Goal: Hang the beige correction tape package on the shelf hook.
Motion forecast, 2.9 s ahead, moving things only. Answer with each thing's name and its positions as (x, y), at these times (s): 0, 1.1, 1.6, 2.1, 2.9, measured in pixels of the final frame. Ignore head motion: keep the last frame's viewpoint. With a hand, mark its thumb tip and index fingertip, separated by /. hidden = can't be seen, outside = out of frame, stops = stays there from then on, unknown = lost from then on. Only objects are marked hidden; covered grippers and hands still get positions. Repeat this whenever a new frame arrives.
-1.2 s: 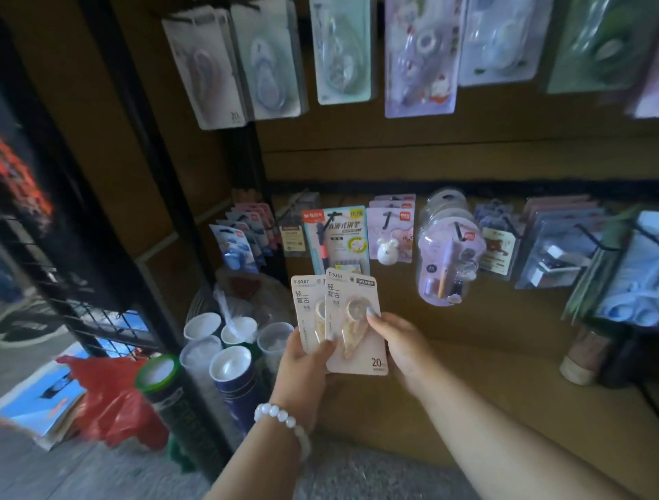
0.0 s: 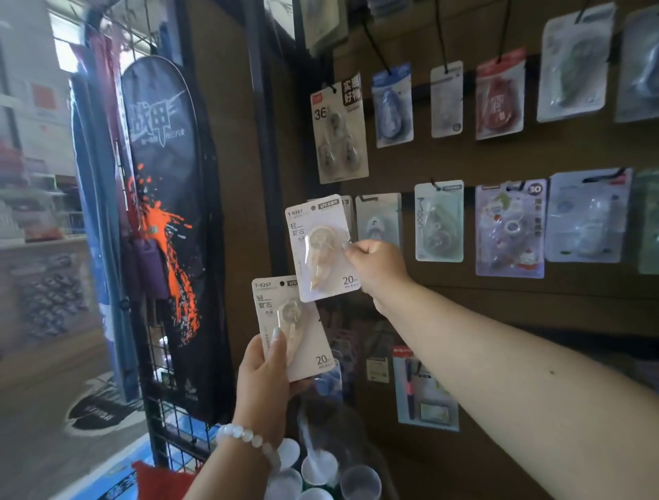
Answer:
beige correction tape package: (322, 247) (323, 234) (319, 237) hidden hidden
beige correction tape package: (292, 326) (275, 321) (292, 304) (303, 239) (319, 237)
left hand: (278, 327)/(288, 327) (262, 323)/(274, 325) (271, 305)/(285, 316) (283, 303)/(286, 303) (290, 313)/(293, 317)
right hand: (344, 241)/(342, 261) (349, 238)/(354, 239) (311, 281)/(313, 305) (324, 224)/(321, 239) (335, 220)/(340, 227)

